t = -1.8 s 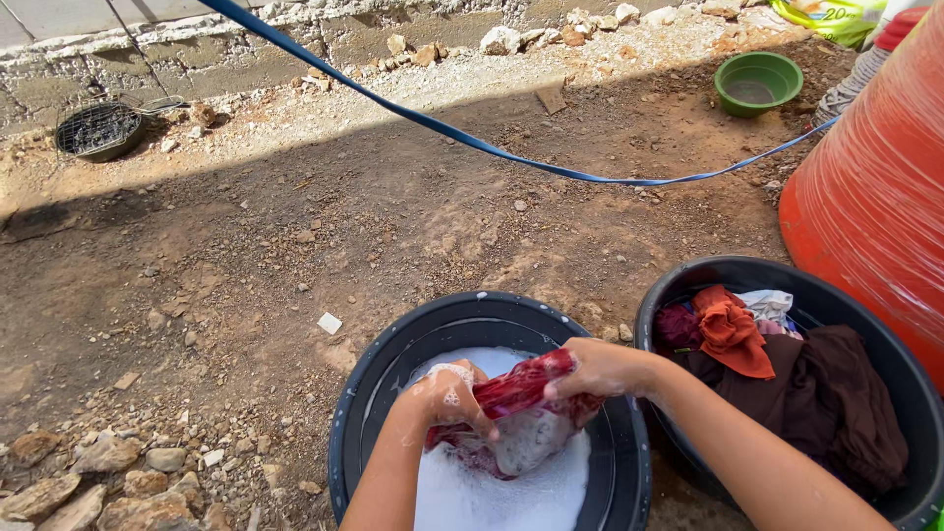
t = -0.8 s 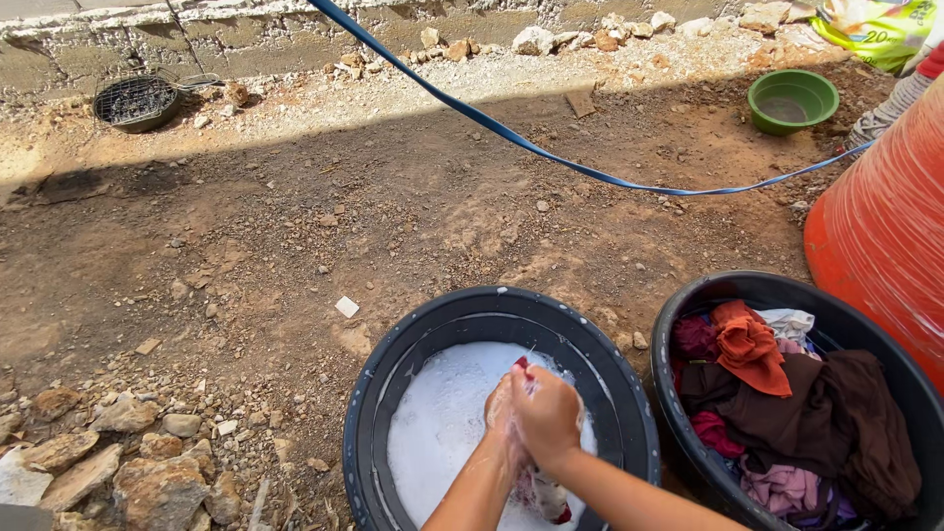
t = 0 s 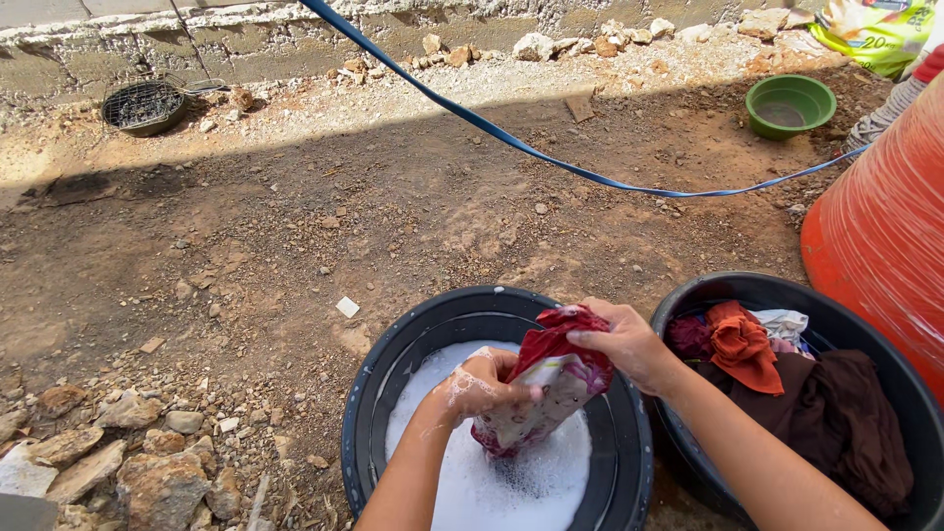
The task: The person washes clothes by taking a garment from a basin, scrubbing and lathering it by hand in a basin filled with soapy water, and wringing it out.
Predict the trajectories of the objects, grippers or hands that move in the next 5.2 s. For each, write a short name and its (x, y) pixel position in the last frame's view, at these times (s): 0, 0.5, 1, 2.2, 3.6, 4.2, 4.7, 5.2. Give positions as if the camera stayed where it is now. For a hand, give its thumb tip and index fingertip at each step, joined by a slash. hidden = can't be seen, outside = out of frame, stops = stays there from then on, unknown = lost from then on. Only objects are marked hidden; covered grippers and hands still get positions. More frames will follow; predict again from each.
red and white printed garment: (543, 383) (546, 429) (532, 408) (542, 413) (544, 422) (517, 418) (538, 427) (512, 392)
left hand: (538, 387)/(534, 375) (523, 366)/(542, 384) (504, 363)/(521, 372) (512, 365)/(540, 373) (501, 357)/(526, 357) (495, 352)/(516, 358) (537, 391)/(524, 391) (486, 337)/(510, 364)
right hand: (559, 348)/(550, 335) (538, 325)/(547, 355) (502, 397)/(508, 420) (527, 363)/(536, 382) (510, 337)/(530, 360) (489, 411)/(508, 421) (552, 422)/(554, 413) (470, 425)/(502, 417)

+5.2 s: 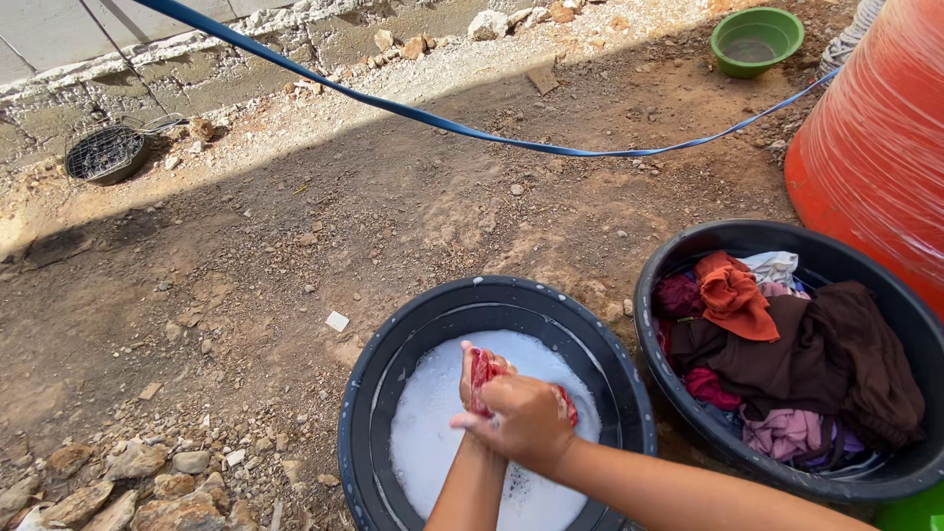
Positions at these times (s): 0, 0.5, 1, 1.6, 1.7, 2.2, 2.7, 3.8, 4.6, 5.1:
red and white printed garment: (501, 386) (531, 409) (534, 409) (502, 378) (494, 393) (538, 427) (536, 420) (505, 401) (503, 413) (507, 418)
left hand: (472, 333)/(499, 358) (503, 354)/(528, 369) (524, 333)/(541, 350) (468, 335)/(484, 340) (463, 331)/(488, 338) (498, 354)/(515, 351) (510, 346)/(531, 361) (486, 356)/(501, 356) (465, 389)/(458, 400) (470, 420)/(454, 411)
right hand: (459, 426)/(491, 414) (512, 335)/(525, 352) (525, 311)/(503, 302) (495, 374)/(500, 358) (462, 425)/(481, 413) (500, 357)/(513, 366) (531, 343)/(535, 346) (464, 394)/(485, 399) (528, 363)/(529, 358) (508, 361)/(510, 357)

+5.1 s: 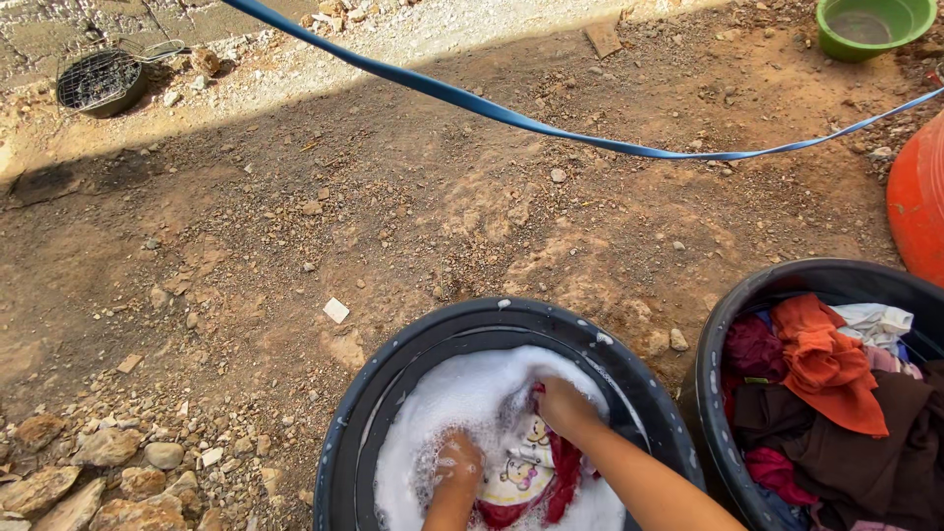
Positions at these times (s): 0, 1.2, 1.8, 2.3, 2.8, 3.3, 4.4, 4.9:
red and white printed garment: (525, 465) (557, 517) (546, 528) (528, 503) (583, 501) (588, 519) (573, 518) outside
left hand: (481, 458)/(464, 442) (513, 424)/(538, 422) (550, 458)/(557, 439) (538, 413)/(572, 416) (555, 426)/(584, 436) (617, 444)/(609, 469) (564, 419)/(590, 429) (637, 506)/(637, 501)
right hand: (531, 400)/(533, 392) (530, 418)/(540, 435) (565, 517)/(548, 459) outside/(533, 514) (573, 405)/(593, 429) outside/(648, 406) (560, 482)/(563, 493) outside/(579, 469)

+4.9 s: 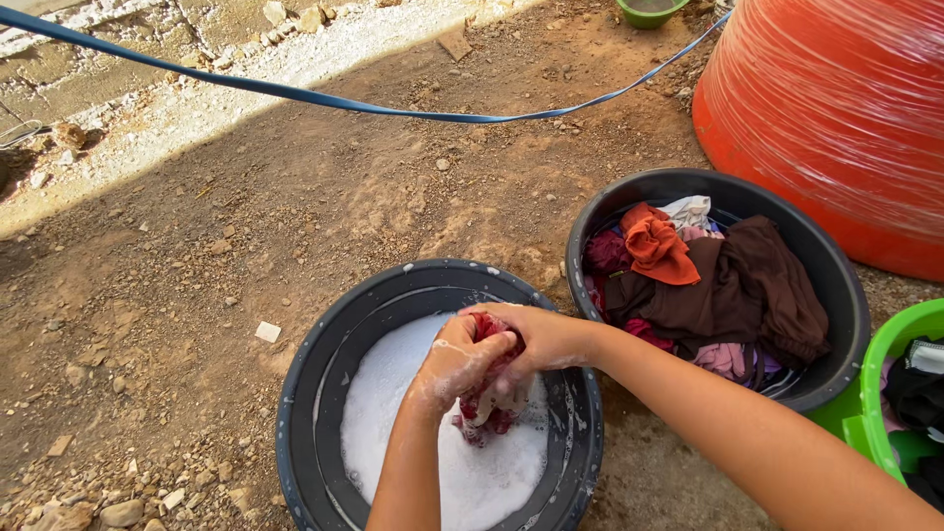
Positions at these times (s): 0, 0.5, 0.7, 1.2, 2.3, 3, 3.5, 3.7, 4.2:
red and white printed garment: (491, 383) (470, 353) (508, 381) (500, 383) (513, 389) (477, 397) (459, 370) (493, 389) (506, 382)
left hand: (512, 339)/(515, 341) (418, 308)/(454, 319) (465, 328)/(487, 328) (476, 326)/(501, 332) (480, 343)/(498, 336) (484, 341)/(466, 317) (423, 319)/(459, 330) (454, 342)/(476, 336) (505, 343)/(506, 356)
right hand: (508, 377)/(473, 332) (456, 390)/(479, 378) (470, 307)/(492, 326) (476, 302)/(469, 286) (479, 301)/(496, 329) (487, 384)/(448, 310) (453, 414)/(466, 397) (464, 304)/(485, 331) (486, 315)/(468, 286)

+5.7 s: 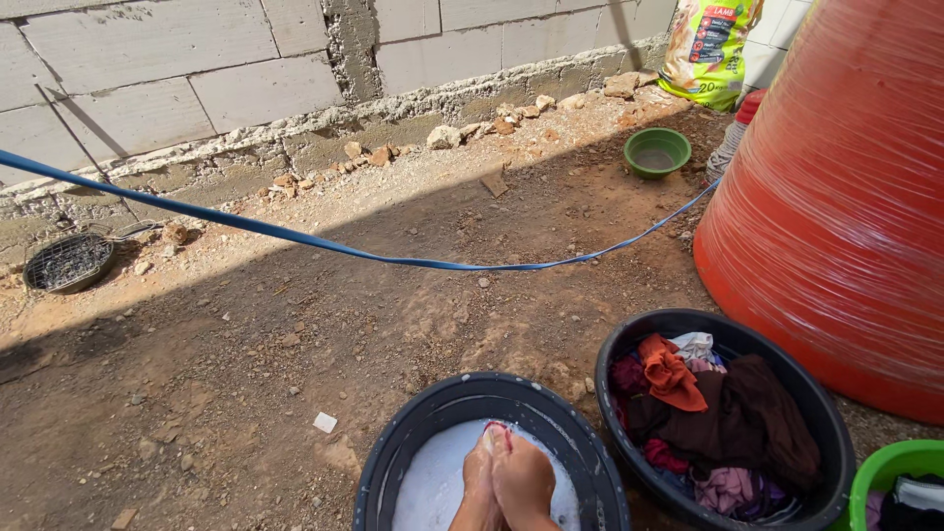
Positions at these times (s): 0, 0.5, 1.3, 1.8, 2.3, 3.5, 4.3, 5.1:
red and white printed garment: (497, 442) (517, 464) (479, 460) (475, 486) (494, 462) (489, 483) (490, 490) (492, 504)
left hand: (500, 420)/(517, 431) (517, 398)/(524, 400) (453, 423)/(472, 431) (492, 432)/(501, 440) (496, 464)/(504, 446) (456, 436)/(473, 437) (472, 514)/(462, 500) (459, 441)/(476, 443)
right hand: (499, 436)/(503, 449) (516, 435)/(505, 394) (479, 453)/(485, 454) (492, 434)/(465, 413) (515, 436)/(500, 415) (460, 408)/(471, 437) (496, 446)/(498, 449) (472, 414)/(478, 433)

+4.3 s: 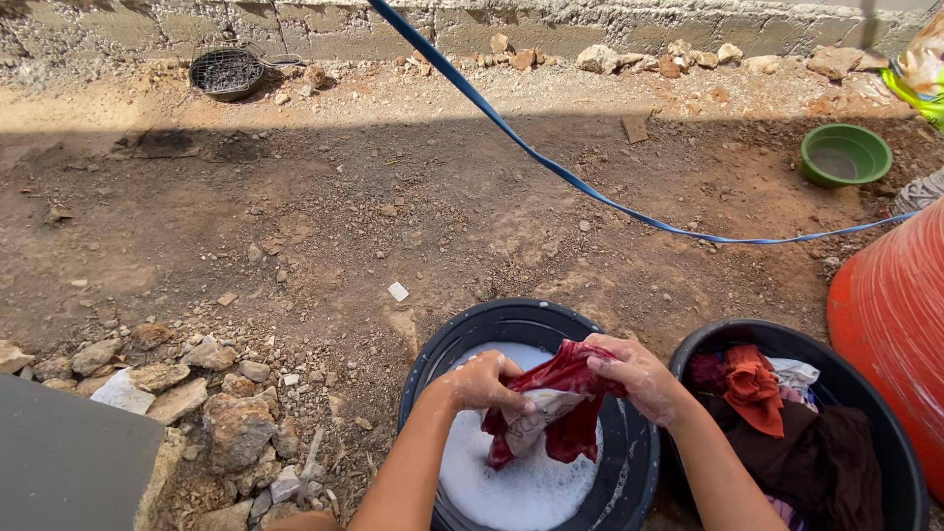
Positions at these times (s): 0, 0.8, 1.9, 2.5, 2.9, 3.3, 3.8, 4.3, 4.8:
red and white printed garment: (549, 406) (539, 419) (521, 380) (550, 411) (556, 401) (548, 416) (536, 420) (574, 368) (521, 465)
left hand: (523, 418)/(517, 403) (526, 355)/(542, 363) (501, 337)/(517, 344) (573, 362)/(573, 387) (525, 395)/(523, 393) (540, 357)/(554, 367) (549, 373)/(541, 381) (571, 371)/(575, 369) (531, 344)/(546, 356)
right hand: (573, 371)/(572, 375) (552, 336)/(549, 355) (513, 381)/(518, 389) (568, 353)/(562, 359) (583, 381)/(578, 373) (561, 343)/(558, 366) (542, 369)/(549, 333) (593, 300)/(598, 296) (536, 353)/(535, 371)

